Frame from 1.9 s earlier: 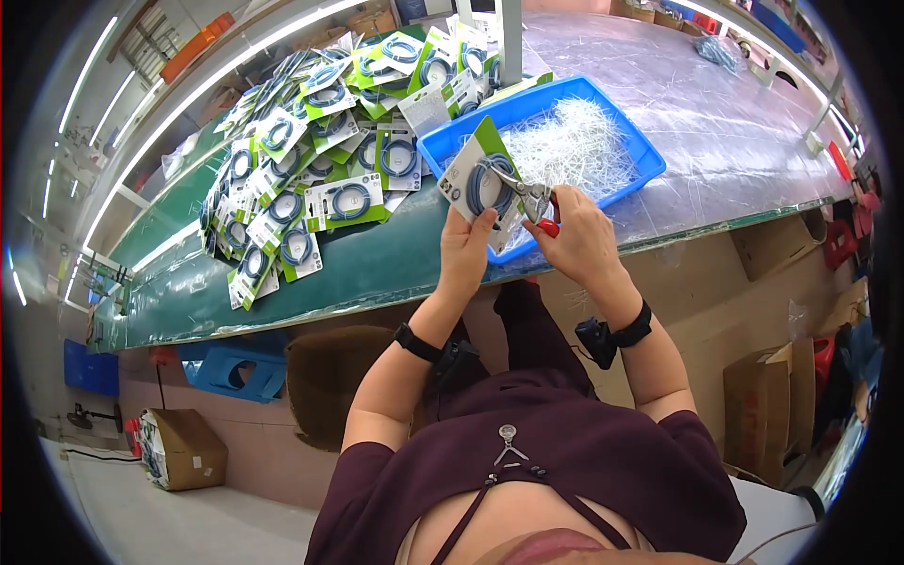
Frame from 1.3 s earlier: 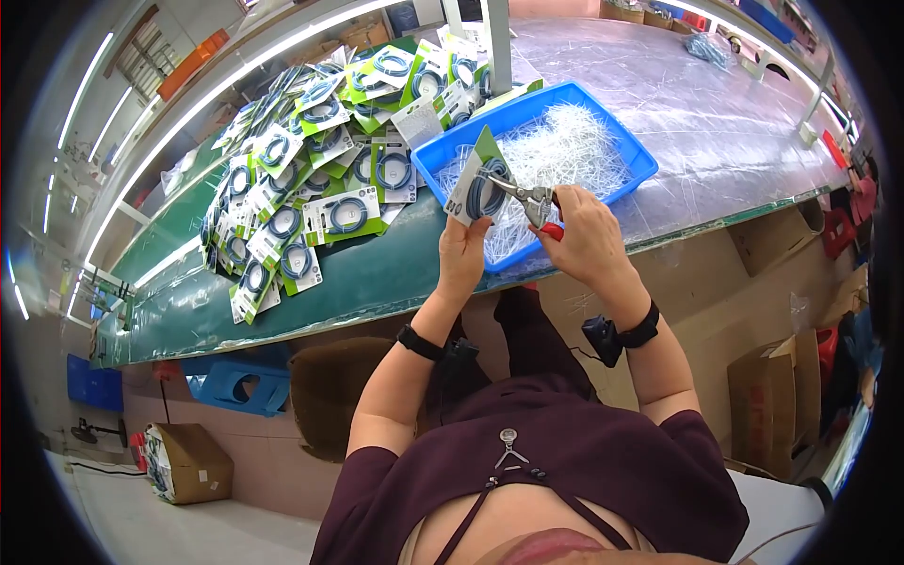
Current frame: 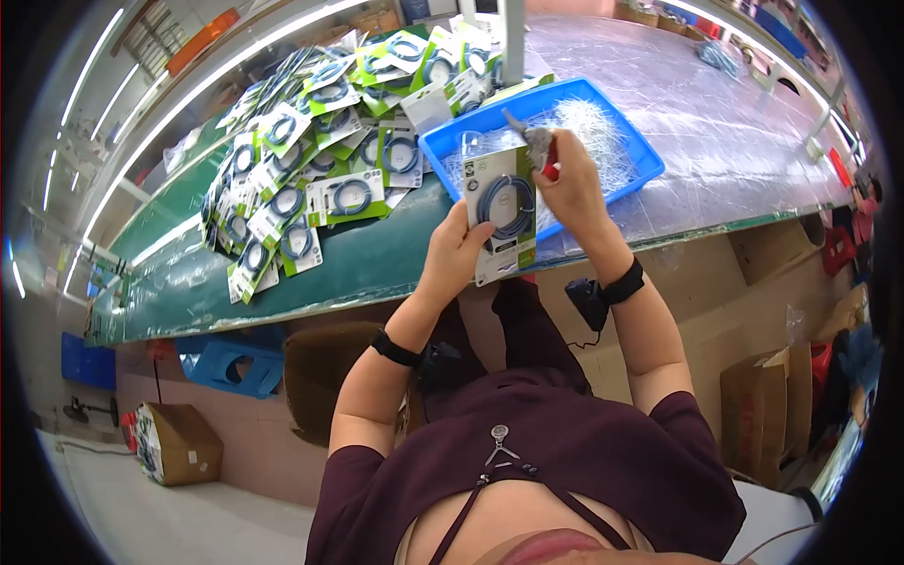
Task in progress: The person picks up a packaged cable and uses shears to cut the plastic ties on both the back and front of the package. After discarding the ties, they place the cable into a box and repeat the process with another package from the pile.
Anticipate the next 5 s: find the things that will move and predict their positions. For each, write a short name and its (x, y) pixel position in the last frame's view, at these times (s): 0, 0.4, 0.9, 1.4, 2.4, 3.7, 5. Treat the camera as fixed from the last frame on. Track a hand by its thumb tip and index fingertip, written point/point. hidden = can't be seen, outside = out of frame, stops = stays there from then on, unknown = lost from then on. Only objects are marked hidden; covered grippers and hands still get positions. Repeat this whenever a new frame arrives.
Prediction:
red-handled metal shears: (540, 145) (588, 139) (576, 170) (577, 209) (575, 152) (796, 176) (665, 35)
coiled cable on green-white card: (501, 209) (367, 358) (386, 387) stops
coiled cable on green-white card: (350, 196) (350, 196) (350, 196) (354, 200) outside (192, 436) (255, 92)
left hand: (485, 227)/(480, 208) (336, 365)/(325, 348) (323, 242)/(297, 216) (349, 232)/(350, 176) outside (210, 442)/(183, 453) (244, 115)/(252, 56)
right hand: (542, 165)/(546, 140) (570, 150)/(577, 136) (560, 184)/(562, 164) (561, 225)/(558, 204) (569, 176)/(553, 158) (779, 143)/(769, 138) (649, 66)/(628, 51)

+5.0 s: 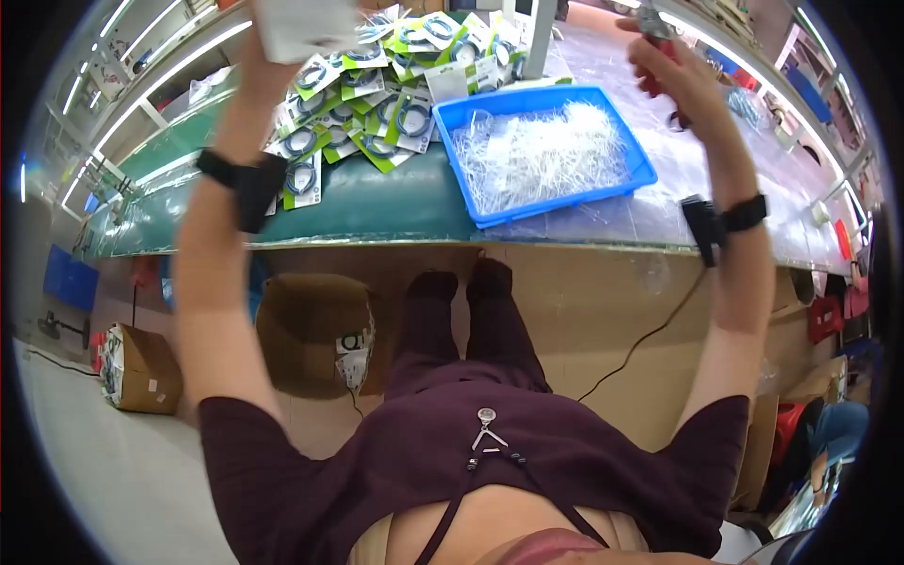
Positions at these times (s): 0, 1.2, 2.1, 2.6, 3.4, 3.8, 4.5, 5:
red-handled metal shears: (654, 35) (522, 172) (522, 169) (529, 160) (528, 161) (529, 163) (530, 163) (527, 185)
coiled cable on green-white card: (307, 24) (485, 125) (497, 126) (504, 130) (507, 134) (507, 133) (505, 143) (496, 129)
left hand: (295, 36)/outside (478, 139)/(493, 116) (507, 141)/(502, 117) (511, 144)/(506, 120) (514, 152)/(511, 128) (512, 149)/(514, 130) (522, 160)/(499, 127) (504, 144)/(493, 113)
right hand: (633, 57)/(622, 48) (509, 185)/(537, 174) (508, 175)/(525, 189) (516, 160)/(538, 163) (516, 167)/(530, 170) (517, 165)/(524, 164) (518, 167)/(529, 185) (525, 197)/(540, 190)

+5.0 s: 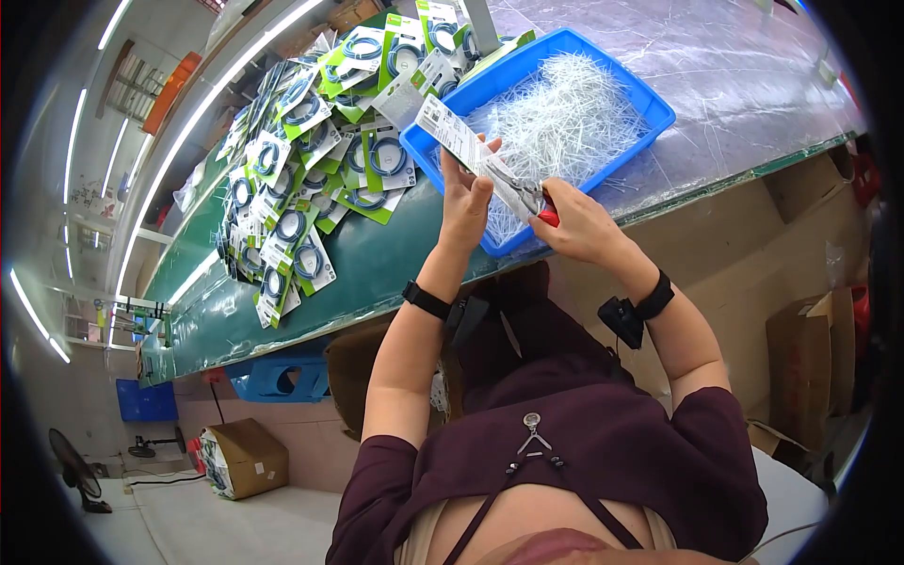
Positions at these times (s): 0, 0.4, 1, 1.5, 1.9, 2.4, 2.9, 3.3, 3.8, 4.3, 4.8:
red-handled metal shears: (533, 201) (533, 202) (562, 183) (537, 165) (534, 162) (521, 131) (473, 152) (501, 112) (567, 128) (570, 149) (493, 211)
coiled cable on green-white card: (469, 151) (473, 152) (490, 154) (489, 155) (479, 144) (498, 160) (472, 171) (360, 351) (414, 388) (414, 388) hidden
coiled cable on green-white card: (309, 263) (309, 263) (309, 263) (309, 263) (309, 263) (309, 263) (309, 263) (309, 263) (309, 263) (318, 265) (403, 207)
left hand: (483, 179)/(458, 131) (503, 185)/(457, 130) (472, 165)/(466, 148) (488, 179)/(457, 146) (479, 180)/(452, 149) (490, 195)/(471, 156) (439, 224)/(416, 185) (342, 375)/(323, 351) (317, 282)/(283, 281) (329, 276)/(300, 274) (362, 242)/(412, 195)
right hand: (535, 218)/(549, 200) (533, 218)/(551, 208) (552, 201)/(564, 208) (535, 187)/(565, 163) (536, 181)/(562, 158) (516, 142)/(526, 120) (472, 163)/(460, 139) (515, 123)/(504, 106) (553, 142)/(553, 125) (553, 157)/(555, 145) (496, 238)/(510, 196)

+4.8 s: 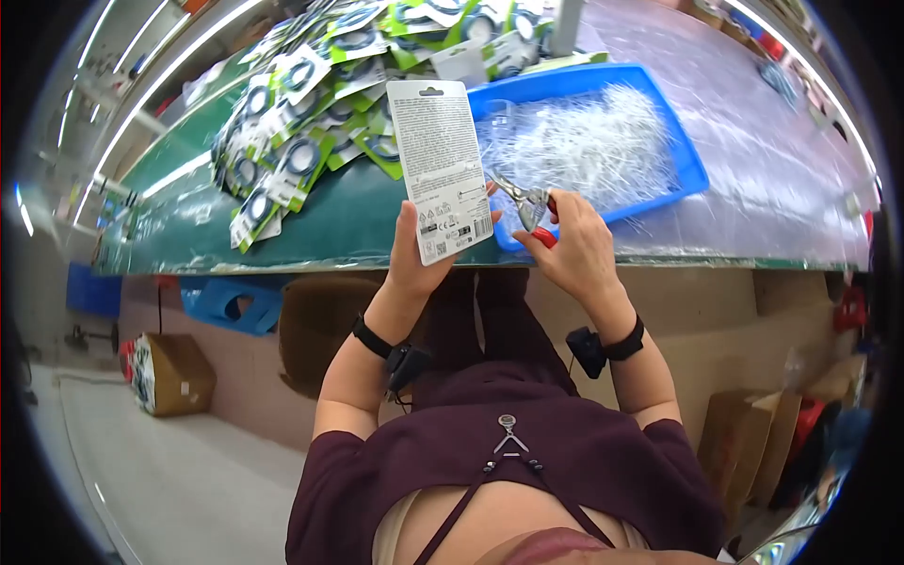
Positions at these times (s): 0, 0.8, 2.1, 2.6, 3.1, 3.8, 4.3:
red-handled metal shears: (530, 208) (565, 205) (568, 205) (572, 216) (574, 218) (613, 181) (593, 207)
coiled cable on green-white card: (441, 169) (510, 154) (526, 148) (517, 140) (514, 154) (546, 169) (510, 139)
left hand: (394, 191)/(459, 161) (489, 173)/(525, 155) (514, 154)/(533, 144) (500, 146)/(534, 136) (502, 165)/(524, 144) (546, 188)/(541, 162) (521, 173)/(522, 151)
right hand: (523, 234)/(551, 200) (553, 227)/(578, 210) (556, 225)/(579, 211) (563, 236)/(589, 210) (562, 236)/(584, 221) (584, 191)/(586, 180) (584, 229)/(617, 195)

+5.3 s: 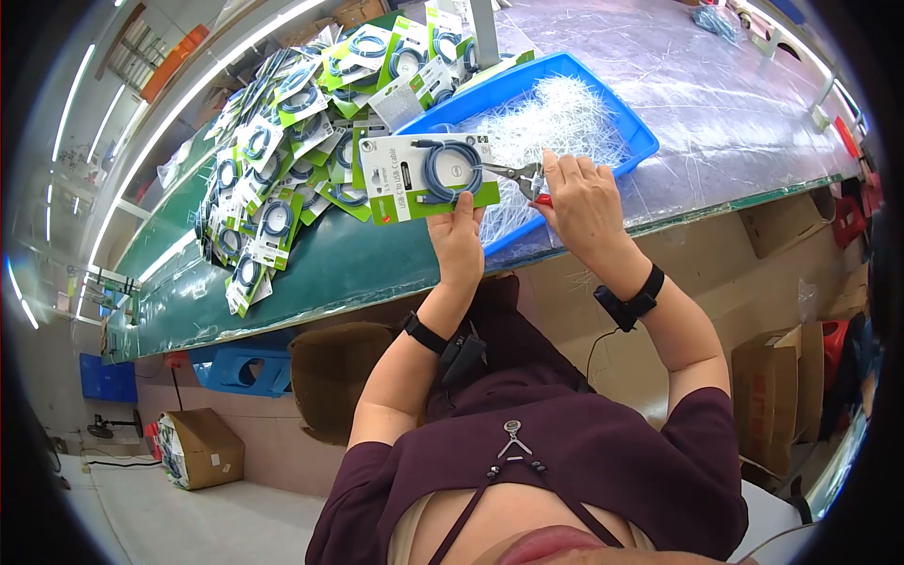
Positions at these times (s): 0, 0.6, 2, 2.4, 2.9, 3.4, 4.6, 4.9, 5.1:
red-handled metal shears: (528, 181) (506, 143) (573, 204) (493, 223) (526, 214) (526, 208) (512, 206) stops
coiled cable on green-white card: (435, 174) (443, 163) (361, 379) hidden hidden hidden hidden hidden hidden
coiled cable on green-white card: (277, 222) (277, 222) (261, 224) (334, 220) (457, 182) (463, 180) stops
left hand: (465, 195)/(453, 176) (466, 189)/(455, 167) (288, 243)/(253, 219) (311, 232)/(360, 207) (425, 215)/(474, 176) (436, 211)/(483, 173) (458, 190)/(471, 162) (459, 194)/(478, 166) (455, 197)/(487, 170)
right hand: (545, 204)/(550, 156) (500, 161)/(513, 144) (591, 197)/(540, 196) (491, 245)/(499, 202) (522, 243)/(545, 198) (524, 235)/(544, 198) (508, 228)/(528, 192) (505, 230)/(523, 193) (503, 233)/(520, 195)

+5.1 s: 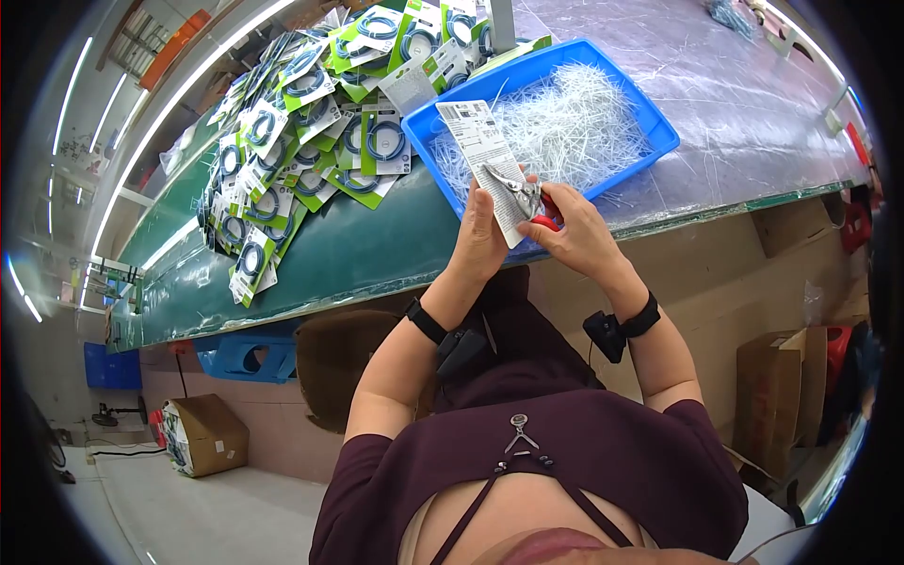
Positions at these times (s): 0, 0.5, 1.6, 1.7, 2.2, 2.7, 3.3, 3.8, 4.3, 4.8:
red-handled metal shears: (530, 202) (530, 203) (531, 180) (532, 179) (556, 166) (556, 167) (547, 183) (573, 155) (535, 130) (585, 120)
coiled cable on green-white card: (484, 167) (488, 165) (502, 178) (502, 177) (516, 169) (491, 175) (481, 157) (496, 169) (461, 204) (363, 383)
left hand: (474, 190)/(507, 161) (487, 188)/(500, 161) (499, 208)/(509, 174) (500, 208)/(510, 173) (532, 209)/(489, 159) (490, 206)/(486, 174) (476, 206)/(469, 172) (482, 215)/(481, 181) (439, 248)/(436, 211) (317, 354)/(301, 343)
right hand: (523, 228)/(541, 188) (523, 226)/(541, 196) (522, 197)/(534, 190) (522, 197)/(533, 191) (532, 178)/(536, 160) (548, 188)/(575, 150) (542, 212)/(569, 171) (540, 183)/(551, 161) (507, 152)/(511, 137) (571, 133)/(580, 119)

